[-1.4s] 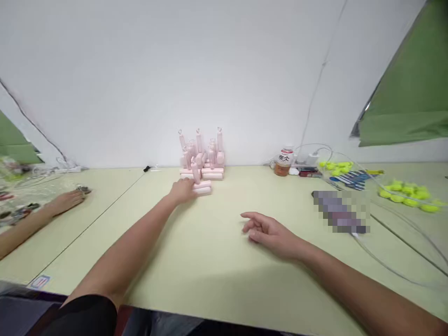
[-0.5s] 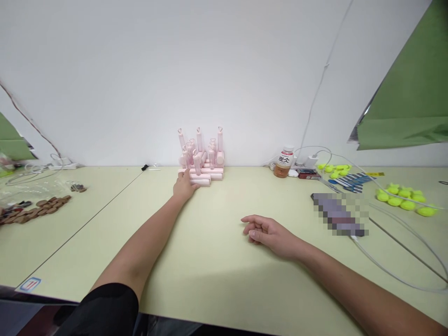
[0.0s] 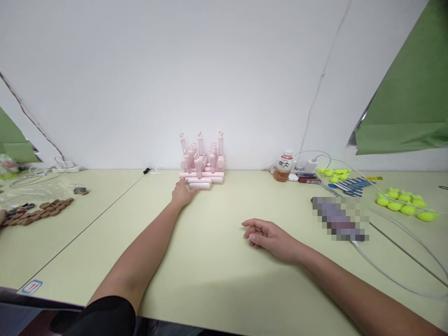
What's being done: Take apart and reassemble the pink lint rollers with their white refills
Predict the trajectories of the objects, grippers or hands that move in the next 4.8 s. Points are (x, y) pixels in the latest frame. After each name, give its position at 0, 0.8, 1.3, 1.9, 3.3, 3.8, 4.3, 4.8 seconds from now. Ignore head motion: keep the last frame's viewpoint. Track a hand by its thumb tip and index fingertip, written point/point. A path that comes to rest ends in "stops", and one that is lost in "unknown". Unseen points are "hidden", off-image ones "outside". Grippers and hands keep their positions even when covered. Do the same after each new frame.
pink lint roller head frame: (186, 163) (185, 163) (194, 172) (215, 191) (216, 209) (248, 211) (239, 219) (239, 227)
translucent lint roller cover: hidden hidden hidden (223, 195) (262, 196) (268, 197) stops
white lint refill roll: hidden hidden hidden hidden (225, 210) (256, 207) (248, 213) (245, 216)
clear handle tube: (184, 146) (182, 145) (187, 154) (198, 174) (192, 205) (228, 215) (221, 226) (219, 237)
pink heart-shaped handle cap: (182, 135) (180, 135) hidden hidden (173, 204) (206, 222) (202, 230) (199, 248)
left hand: (197, 188)/(185, 178) (188, 162)/(178, 158) unknown
right hand: (248, 237)/(241, 228) (248, 232)/(242, 226) (248, 232)/(243, 227) (227, 199)/(224, 197) (266, 198)/(263, 186) (255, 203)/(250, 203) (241, 220)/(242, 207) (239, 223)/(237, 211)

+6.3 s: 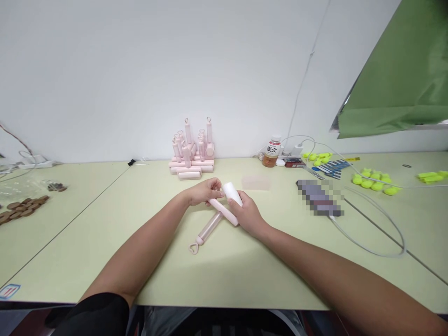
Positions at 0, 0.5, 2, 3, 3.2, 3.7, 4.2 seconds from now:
pink lint roller head frame: (223, 212) (222, 223) stops
white lint refill roll: (232, 195) (239, 198) (239, 194) (233, 193) (230, 189) (233, 181) (288, 165)
clear handle tube: (209, 228) (211, 241) stops
pink heart-shaped handle cap: (195, 246) (197, 268) stops
left hand: (228, 196)/(220, 191) (223, 204)/(222, 201) (227, 197)/(226, 191) (225, 189)/(218, 192) (223, 186)/(217, 189) (225, 182)/(219, 189) (236, 204)/(237, 205)
right hand: (229, 198)/(229, 196) (237, 197)/(232, 194) (246, 189)/(239, 189) (245, 199)/(237, 189) (246, 202)/(238, 187) (241, 195)/(242, 179) (282, 167)/(289, 162)

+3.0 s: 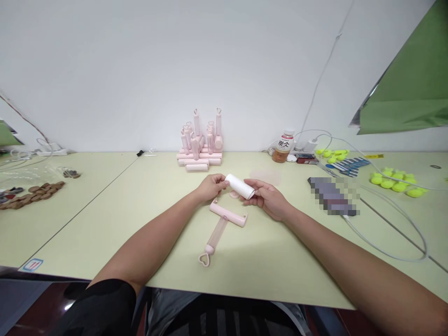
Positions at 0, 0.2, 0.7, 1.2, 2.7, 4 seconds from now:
white lint refill roll: (240, 187) (238, 182) (242, 175) (300, 161) (290, 168) (290, 168)
round pink end cap: (252, 194) (253, 195) (250, 199) (250, 199) (260, 190) (261, 187)
pink heart-shaped handle cap: (205, 259) (205, 259) (205, 259) (205, 259) (205, 259) (213, 255)
left hand: (233, 183)/(225, 185) (230, 180)/(224, 182) (232, 175)/(227, 182) (244, 198)/(244, 199) (233, 191)/(238, 191) (228, 211)/(228, 214)
right hand: (252, 194)/(244, 183) (253, 197)/(245, 181) (249, 189)/(250, 174) (293, 162)/(302, 157) (259, 192)/(262, 198) (268, 191)/(262, 192)

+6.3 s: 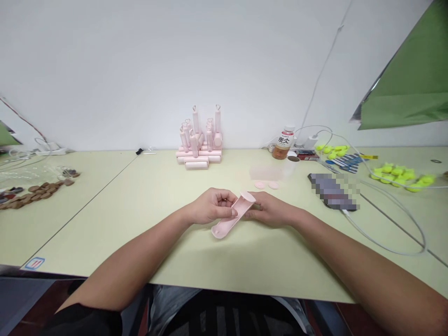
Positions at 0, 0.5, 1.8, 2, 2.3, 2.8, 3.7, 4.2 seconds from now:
pink lint roller head frame: (233, 216) (229, 216) (231, 208) (230, 208) (229, 203) (223, 190) (270, 180) (270, 181)
left hand: (240, 215)/(236, 210) (239, 216)/(243, 207) (240, 210)/(248, 206) (238, 211)/(247, 208) (237, 206)/(243, 202) (231, 188)/(232, 181) (261, 183)/(261, 179) (262, 182)/(258, 180)
right hand: (244, 216)/(235, 210) (244, 215)/(238, 213) (246, 210)/(243, 209) (245, 210)/(245, 211) (247, 206)/(243, 204) (254, 198)/(257, 198) (253, 211)/(256, 212) (257, 200)/(257, 201)

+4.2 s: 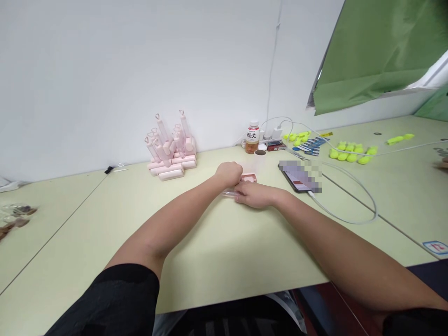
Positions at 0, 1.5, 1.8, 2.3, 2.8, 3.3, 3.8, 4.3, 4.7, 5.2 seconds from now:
pink lint roller head frame: (245, 178) (229, 183) stops
clear handle tube: (230, 194) (210, 206) (206, 203) (209, 213) (205, 219) (225, 210) (271, 159) (268, 163) (269, 165) (265, 166)
pink heart-shaped handle cap: hidden (226, 185) (261, 169) (259, 173) stops
left hand: (239, 179)/(236, 178) (209, 212)/(207, 205) (204, 208)/(200, 201) (206, 213)/(205, 206) (207, 214)/(204, 209) (226, 226)/(227, 201) (220, 220)/(224, 216) (220, 222)/(224, 219) (211, 211)/(214, 209) (173, 160)/(165, 158)
right hand: (236, 199)/(237, 200) (234, 173)/(242, 187) (262, 170)/(269, 175) (257, 174)/(266, 177) (262, 174)/(271, 175) (224, 225)/(236, 220) (266, 170)/(270, 172) (264, 170)/(269, 172) (268, 164)/(276, 160) (230, 188)/(237, 191)

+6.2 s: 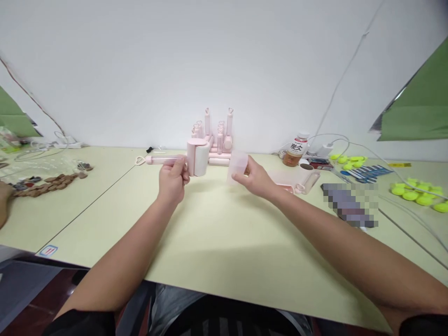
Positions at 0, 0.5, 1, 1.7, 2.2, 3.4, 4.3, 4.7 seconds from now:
pink lint roller with heart handle: (192, 157) (206, 170) (209, 174) (217, 176) (250, 190) (240, 209) (221, 215) (221, 215)
translucent lint roller cover: (238, 167) (230, 175) (237, 175) stops
white lint refill roll: (201, 160) (214, 174) (216, 177) (225, 180) (261, 191) (250, 198) (247, 198) (247, 199)
left hand: (188, 155)/(185, 165) (202, 168)/(200, 174) (203, 168)/(201, 181) (209, 170)/(209, 182) (209, 174)/(203, 171) (247, 203)/(242, 190) (218, 199)/(218, 196) (237, 197)/(244, 194)
right hand: (232, 174)/(233, 162) (232, 181)/(230, 168) (258, 175)/(256, 170) (239, 176)/(238, 165) (253, 185)/(255, 184) (243, 202)/(245, 196) (241, 205)/(239, 191) (241, 208)/(237, 194)

